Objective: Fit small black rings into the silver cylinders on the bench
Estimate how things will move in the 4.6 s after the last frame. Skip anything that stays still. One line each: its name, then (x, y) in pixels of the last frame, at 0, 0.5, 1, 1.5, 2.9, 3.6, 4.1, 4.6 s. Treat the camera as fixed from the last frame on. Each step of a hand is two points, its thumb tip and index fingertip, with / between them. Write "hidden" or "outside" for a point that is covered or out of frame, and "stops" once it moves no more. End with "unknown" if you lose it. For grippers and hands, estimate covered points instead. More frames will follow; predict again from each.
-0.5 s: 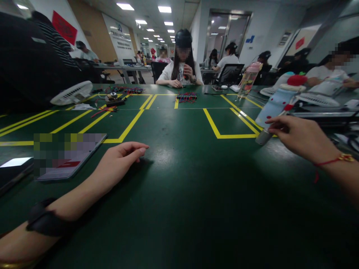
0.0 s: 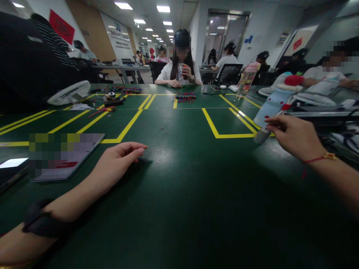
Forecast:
silver metal cylinder: (261, 136) (261, 136) (261, 136) (261, 136) (204, 167) (206, 167) (220, 156) (266, 134)
small black ring: hidden hidden hidden hidden (206, 162) (199, 170) (194, 175) (194, 175)
left hand: (145, 150)/(146, 149) (145, 150)/(146, 149) (146, 151)/(146, 150) (147, 150)/(147, 149) (180, 159)/(184, 156) (193, 173)/(194, 173) (173, 155)/(174, 153) (145, 149)/(146, 151)
right hand: (270, 126)/(266, 121) (266, 127)/(262, 123) (265, 127)/(266, 121) (265, 128)/(269, 120) (207, 178)/(202, 153) (209, 179)/(203, 160) (220, 161)/(219, 147) (254, 135)/(263, 124)

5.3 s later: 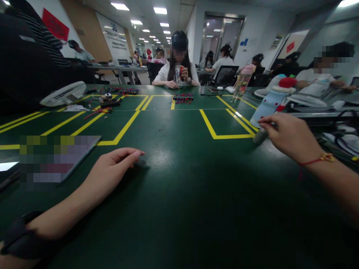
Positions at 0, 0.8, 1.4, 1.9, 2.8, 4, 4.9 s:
silver metal cylinder: (260, 137) (260, 137) (260, 137) (260, 136) (203, 167) (204, 168) (261, 139)
left hand: (142, 153)/(143, 154) (142, 154)/(142, 155) (142, 155)/(143, 156) (141, 155)/(143, 156) (145, 155)/(145, 158) (193, 177)/(195, 176) (140, 151)/(140, 153)
right hand: (262, 125)/(258, 124) (267, 128)/(266, 127) (264, 125)/(268, 128) (265, 129)/(267, 128) (211, 177)/(204, 160) (208, 180)/(205, 155) (250, 139)/(258, 123)

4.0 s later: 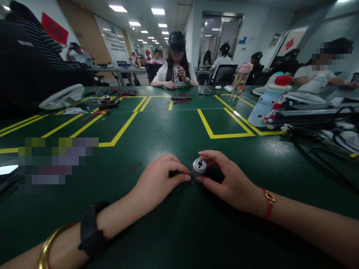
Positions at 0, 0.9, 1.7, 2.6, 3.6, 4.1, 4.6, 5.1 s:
silver metal cylinder: (199, 168) (258, 138) (258, 138) (258, 138) (258, 138) (258, 138) (230, 143) (197, 170)
small black ring: hidden (189, 177) hidden hidden hidden hidden hidden (199, 166)
left hand: (189, 177)/(191, 176) (136, 153)/(137, 155) (137, 156)/(137, 158) (138, 157)/(138, 160) (138, 157)/(138, 160) (138, 157)/(138, 160) (139, 157)/(138, 160) (153, 156)/(153, 160)
right hand: (203, 180)/(200, 155) (246, 138)/(255, 122) (262, 126)/(260, 125) (262, 129)/(267, 128) (262, 129)/(270, 130) (262, 130)/(269, 130) (235, 144)/(234, 134) (201, 184)/(195, 156)

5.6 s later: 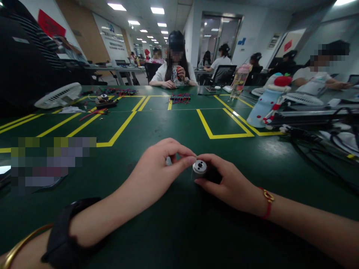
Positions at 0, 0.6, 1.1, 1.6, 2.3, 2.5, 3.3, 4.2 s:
silver metal cylinder: (199, 170) (203, 168) (258, 140) stops
small black ring: (193, 172) (187, 179) stops
left hand: (194, 159)/(196, 161) (181, 166)/(182, 161) (134, 151)/(136, 148) (139, 154)/(140, 153) (139, 155)/(139, 155) stops
right hand: (200, 182)/(195, 161) (204, 178)/(200, 161) (252, 138)/(262, 136) (202, 183)/(190, 185) (264, 127)/(265, 128) (265, 129)/(265, 129) (261, 131)/(268, 131) (254, 139)/(262, 130)

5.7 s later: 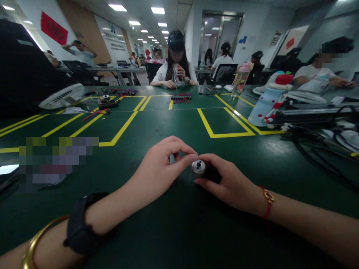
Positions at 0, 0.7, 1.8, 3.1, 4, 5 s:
silver metal cylinder: (198, 170) (212, 159) (259, 135) (259, 135) (206, 162) (201, 168)
left hand: (194, 156)/(195, 158) (173, 163)/(176, 158) (137, 155)/(138, 155) (139, 156)/(140, 157) (139, 157)/(141, 158) (188, 173)/(190, 173)
right hand: (200, 182)/(195, 164) (212, 168)/(212, 153) (232, 144)/(224, 142) (265, 131)/(264, 124) (211, 167)/(202, 149) (201, 179)/(195, 158)

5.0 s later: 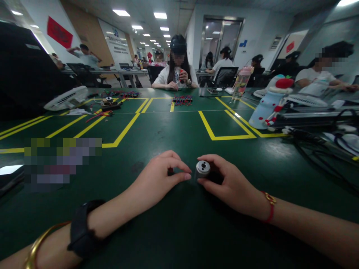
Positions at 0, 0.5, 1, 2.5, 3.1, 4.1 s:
silver metal cylinder: (203, 170) (230, 146) (253, 137) (253, 137) (253, 137) (261, 137)
left hand: (190, 175)/(192, 174) (163, 162)/(165, 160) (143, 156)/(142, 157) (144, 159)/(145, 162) stops
right hand: (203, 181)/(197, 160) (225, 150)/(228, 139) (239, 137)/(254, 117) (252, 128)/(255, 127) (256, 126)/(258, 125) (261, 124)/(258, 130)

